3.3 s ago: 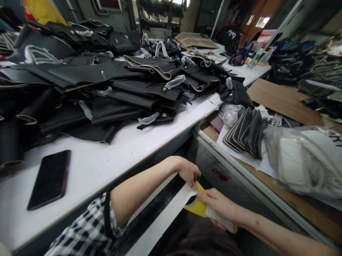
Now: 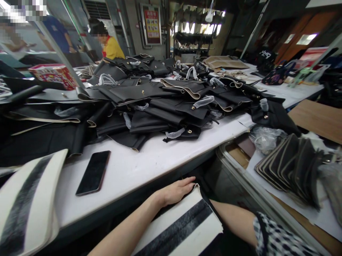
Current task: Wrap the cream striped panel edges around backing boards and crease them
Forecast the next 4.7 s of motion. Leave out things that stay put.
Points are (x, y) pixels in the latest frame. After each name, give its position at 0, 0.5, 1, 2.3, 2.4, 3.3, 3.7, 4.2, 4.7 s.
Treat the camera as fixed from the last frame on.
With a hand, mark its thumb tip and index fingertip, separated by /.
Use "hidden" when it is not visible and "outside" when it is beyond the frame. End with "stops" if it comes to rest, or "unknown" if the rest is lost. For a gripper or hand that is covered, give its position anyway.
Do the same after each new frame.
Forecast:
yellow scraper with taped handle: hidden hidden (197, 179) (205, 185) (205, 185) (205, 187) (205, 189) (208, 197) (207, 203)
black bag with cream striped bottom: (174, 231) (176, 230) (174, 234) (180, 227) (180, 227) (182, 227) (181, 227) (178, 233) (169, 239)
left hand: (195, 185)/(195, 178) (198, 198)/(196, 179) (200, 200)/(198, 180) (200, 191)/(191, 170) (200, 191)/(194, 171) (200, 190)/(202, 184) (199, 190)/(200, 185) (201, 193)/(195, 194) (192, 187)/(196, 187)

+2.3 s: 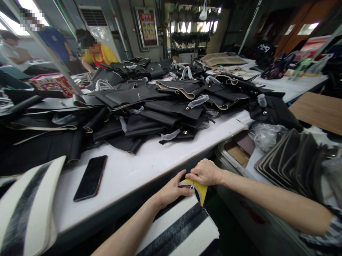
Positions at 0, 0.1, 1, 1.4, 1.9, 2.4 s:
yellow scraper with taped handle: (200, 186) (200, 186) (200, 189) (200, 191) (204, 199) (202, 205)
black bag with cream striped bottom: (174, 231) (174, 231) (174, 232) (174, 231) (172, 237) (162, 243)
left hand: (194, 193)/(186, 171) (194, 193)/(189, 172) (193, 192)/(197, 186) (192, 192)/(195, 187) (195, 195)/(190, 196) (185, 189)/(191, 189)
right hand: (187, 176)/(197, 178) (187, 176)/(196, 178) (187, 178)/(197, 181) (188, 179)/(197, 182) (190, 185)/(197, 189) (191, 188)/(201, 202)

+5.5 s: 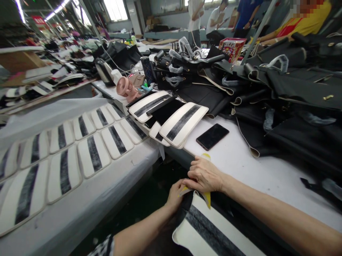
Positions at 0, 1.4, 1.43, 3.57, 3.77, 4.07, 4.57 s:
yellow scraper with taped handle: (204, 182) (207, 189) (207, 190) outside outside (165, 255) outside
black bag with cream striped bottom: hidden (221, 238) (222, 240) outside stops
right hand: (183, 184)/(195, 181) (187, 183)/(198, 187) (188, 184)/(198, 188) (162, 248)/(152, 248) (166, 238)/(156, 238) (167, 236)/(155, 234) (172, 237)/(157, 230)

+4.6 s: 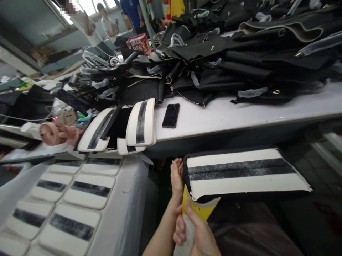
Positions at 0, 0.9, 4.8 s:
yellow scraper with taped handle: (193, 217) (204, 214) (238, 112)
black bag with cream striped bottom: (243, 171) (250, 171) (210, 194)
left hand: (183, 169)/(186, 162) (190, 157)/(192, 152) (191, 159)/(190, 149)
right hand: (187, 201)/(177, 211) (193, 196)/(188, 219) unknown

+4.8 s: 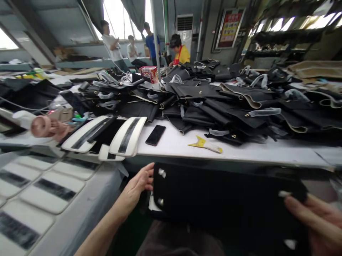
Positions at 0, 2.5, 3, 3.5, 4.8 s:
black base panel with metal feet: (227, 205) (189, 192) (189, 188) (191, 193) (193, 196)
left hand: (147, 172)/(153, 166) (157, 175)/(152, 174) (154, 174)/(155, 173) (154, 175)/(155, 174) (147, 202)/(142, 215)

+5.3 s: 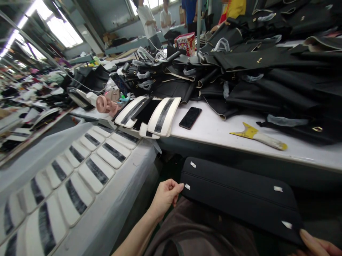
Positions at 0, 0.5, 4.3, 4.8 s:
black base panel with metal feet: (238, 193) (234, 193) hidden (72, 164)

